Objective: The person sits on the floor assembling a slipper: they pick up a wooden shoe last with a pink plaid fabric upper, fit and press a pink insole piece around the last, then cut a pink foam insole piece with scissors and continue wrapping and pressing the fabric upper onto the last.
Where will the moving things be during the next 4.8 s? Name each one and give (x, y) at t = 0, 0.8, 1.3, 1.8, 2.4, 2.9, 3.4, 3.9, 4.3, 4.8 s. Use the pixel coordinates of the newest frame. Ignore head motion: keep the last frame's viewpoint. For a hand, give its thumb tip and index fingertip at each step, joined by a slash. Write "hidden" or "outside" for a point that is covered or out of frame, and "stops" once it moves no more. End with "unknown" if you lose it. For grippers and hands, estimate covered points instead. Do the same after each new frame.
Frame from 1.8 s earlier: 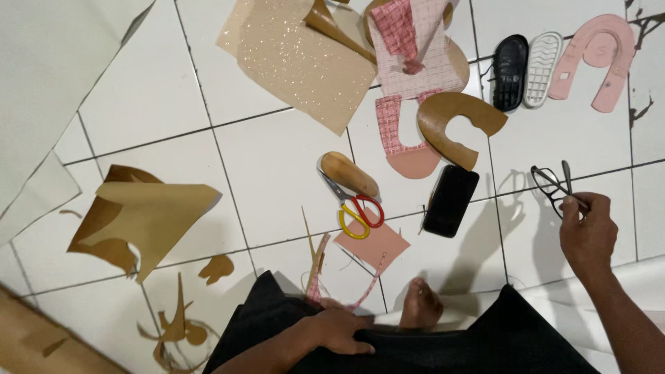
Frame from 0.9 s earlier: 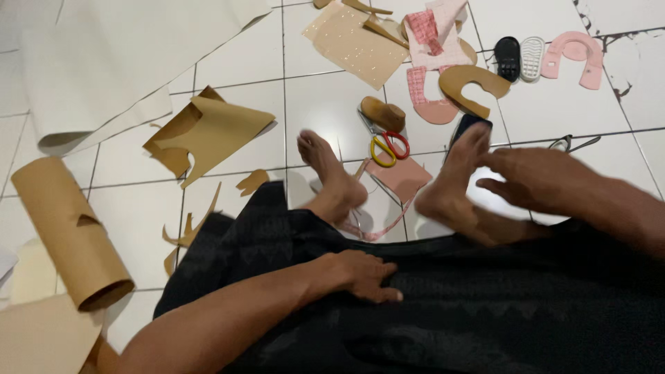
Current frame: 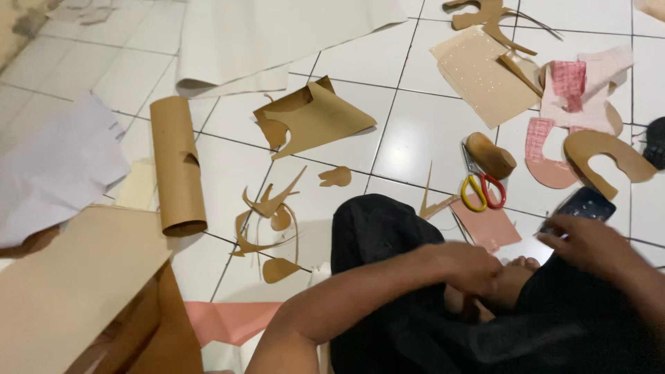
pink plaid fabric scrap: (580, 88) (580, 88) (580, 88) (580, 88) (580, 83) (444, 84) (436, 111) stops
small brown U-shaped cutout: (610, 119) (610, 119) (610, 119) (610, 119) (545, 71) (472, 72) (464, 82) stops
long branching brown offcut: (499, 36) (499, 36) (499, 36) (499, 36) (499, 36) (498, 16) (498, 27) stops
marked U-shaped cardboard template: hidden hidden hidden hidden (618, 99) (618, 99) (598, 112) (659, 83) (634, 103) (556, 180)
thin dark marking pen: hidden hidden (541, 194) (517, 177) hidden hidden (612, 127) outside (645, 170) (597, 226)
thin tan and pink scrap strip: (436, 207) (452, 206) (440, 210) hidden hidden hidden hidden hidden hidden hidden
left hand: (492, 289)/(488, 284) (447, 217)/(445, 213) (434, 219)/(430, 220) (429, 206)/(424, 175) (442, 184)/(415, 161) (438, 185)/(411, 163) (442, 185)/(416, 161) (446, 180)/(418, 158) (456, 170)/(426, 147) (513, 187)/(517, 192)
right hand: (529, 234)/(537, 222) (467, 246)/(470, 232) (536, 197)/(549, 200) (514, 184)/(511, 186) (570, 114)/(582, 116) (440, 130)/(454, 121) (576, 132)/(609, 140) (645, 115)/(640, 117) (628, 138)/(617, 142) (578, 213)/(584, 195)

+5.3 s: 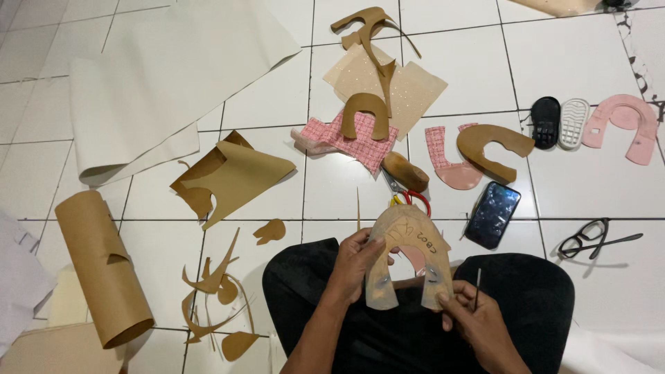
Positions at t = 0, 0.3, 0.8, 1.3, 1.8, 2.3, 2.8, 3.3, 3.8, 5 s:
marked U-shaped cardboard template: (407, 226) (411, 232) (487, 201) (590, 167) stops
square piece, pink with tan back: (412, 256) (412, 256) (412, 256) (412, 256) (412, 256) (412, 256) (398, 257) (377, 231) (378, 247) (342, 210)
small pink tongue-shaped piece: hidden hidden hidden hidden hidden hidden hidden (399, 249) (443, 250) (403, 237)
thin dark marking pen: (477, 289) (493, 284) (569, 275) (546, 254) (436, 192) (429, 214) (422, 238) (442, 246) (466, 256) hidden
left hand: (383, 238)/(391, 236) (385, 257)/(390, 255) (365, 257)/(374, 256) (359, 210)/(359, 208) (388, 237)/(383, 233) (390, 240)/(390, 224) (386, 229)/(375, 232) (370, 237)/(381, 231) (362, 242)/(370, 233) (332, 207)/(335, 203)
right hand: (442, 291)/(437, 292) (459, 286)/(451, 285) (537, 264)/(529, 265) (533, 254)/(543, 254) (425, 198)/(439, 188) (428, 222)/(447, 218) (414, 250)/(421, 248) (397, 285)/(413, 258) (443, 257)/(439, 260) (449, 187)/(459, 181)

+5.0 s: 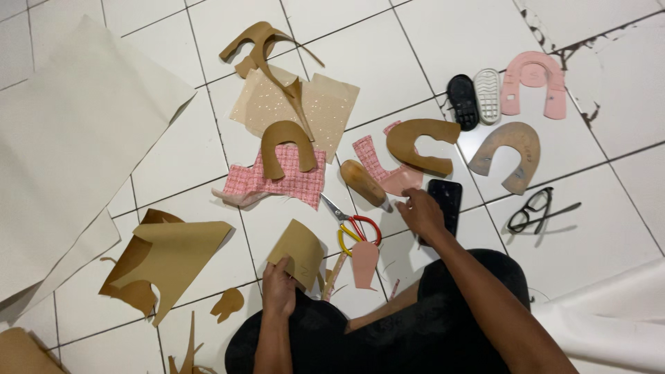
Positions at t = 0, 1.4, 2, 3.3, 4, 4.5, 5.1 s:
large brown U-shaped cutout: (403, 139) (361, 276) (346, 292) (307, 253) (307, 208) stops
white shoe sole: (487, 96) (487, 96) (487, 96) (487, 96) (487, 96) (485, 103) (352, 257)
thin dark marking pen: hidden (418, 290) hidden hidden (517, 115) (519, 125) (445, 136)
left hand: (285, 254)/(288, 245) (346, 307)/(351, 289) (328, 340)/(333, 321) (297, 276)/(303, 265) (290, 255)/(275, 247) (329, 254)/(330, 247) (336, 245)/(364, 243)
right hand: (392, 198)/(401, 187) (398, 303)/(400, 301) (391, 314)/(389, 304) (421, 218)/(421, 213) (483, 108)/(492, 119) (491, 131)/(491, 133) (445, 141)/(452, 138)

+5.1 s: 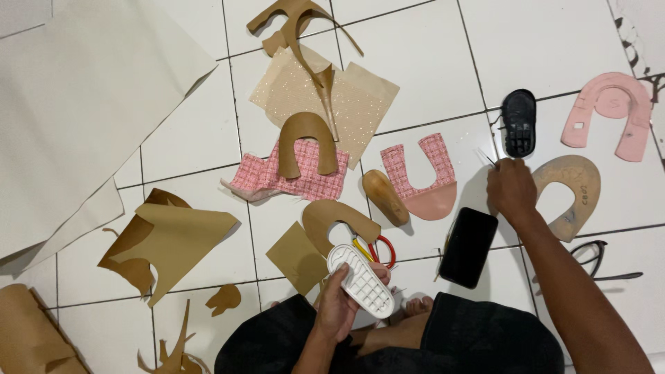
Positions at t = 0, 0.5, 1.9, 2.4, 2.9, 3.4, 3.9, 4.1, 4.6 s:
wooden shoe last: (386, 197) (386, 197) (392, 195) (414, 264) outside outside outside outside outside
white shoe sole: (361, 280) (346, 263) (322, 259) stops
pink plaid shoe upper with toe cap: (427, 190) (423, 192) (428, 306) (440, 337) outside outside outside outside outside
thin dark marking pen: (488, 158) (499, 169) stops
left hand: (345, 262)/(375, 263) (329, 254)/(347, 249) (408, 194)/(370, 190) (415, 259)/(412, 250) outside outside/(386, 373) outside outside (323, 360)/(329, 331)
right hand: (486, 162)/(494, 159) (443, 221)/(441, 197) (450, 307)/(456, 320) (463, 322)/(459, 314) outside outside outside outside outside/(385, 349)

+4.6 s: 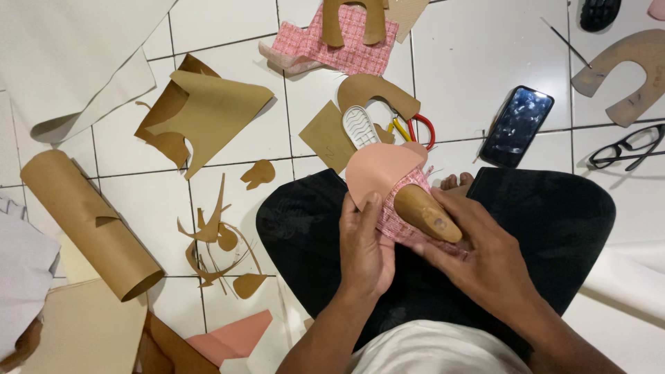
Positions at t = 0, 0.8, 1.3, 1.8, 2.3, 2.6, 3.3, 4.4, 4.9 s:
wooden shoe last: (424, 212) (392, 187) (391, 179) (404, 176) (402, 168) (396, 173) (412, 175) (399, 182) (426, 191)
pink plaid shoe upper with toe cap: (393, 192) (354, 189) (351, 189) (358, 192) (357, 186) (352, 190) (360, 179) (355, 190) (376, 189)
left hand: (371, 196)/(375, 178) (318, 169)/(336, 155) (312, 166)/(331, 154) (320, 167)/(341, 152) (319, 165)/(339, 147) (311, 166)/(335, 153) (317, 165)/(342, 150) (314, 179)/(338, 158) (335, 194)/(350, 176)
right hand: (418, 253)/(434, 189) (461, 209)/(461, 187) (456, 197)/(462, 167) (479, 201)/(485, 185) (455, 207)/(464, 163) (458, 200)/(469, 182) (475, 190)/(473, 164) (463, 190)/(466, 175) (481, 188)/(481, 175)

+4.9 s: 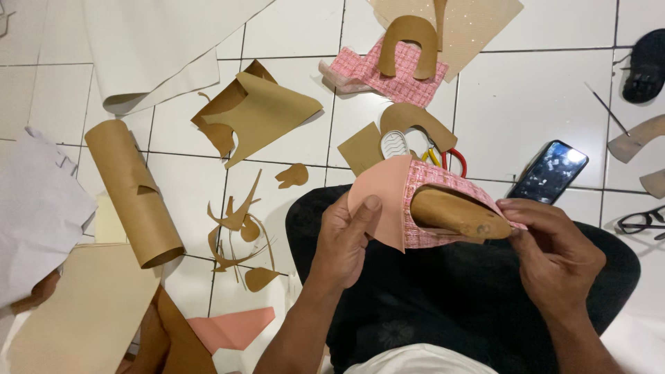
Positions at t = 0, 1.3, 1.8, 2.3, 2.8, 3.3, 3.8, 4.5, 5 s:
wooden shoe last: (455, 214) (436, 206) (434, 211) (474, 226) (446, 232) (432, 254) (400, 248) (431, 271) (431, 288)
pink plaid shoe upper with toe cap: (407, 205) (393, 214) (392, 220) (428, 223) (408, 234) (405, 221) (384, 220) (397, 232) (398, 242)
left hand: (371, 200)/(385, 188) (360, 202)/(379, 192) (361, 203)/(380, 196) (400, 205)/(417, 196) (380, 210)/(398, 205) (367, 229)/(380, 206) (348, 228)/(356, 206) (363, 242)/(377, 221) (361, 252)/(378, 227)
right hand: (508, 222)/(510, 210) (488, 230)/(496, 201) (491, 235)/(496, 217) (532, 258)/(542, 234) (510, 260)/(515, 245) (501, 270)/(507, 256) (470, 264)/(472, 248) (491, 287)/(502, 269) (494, 312)/(516, 296)

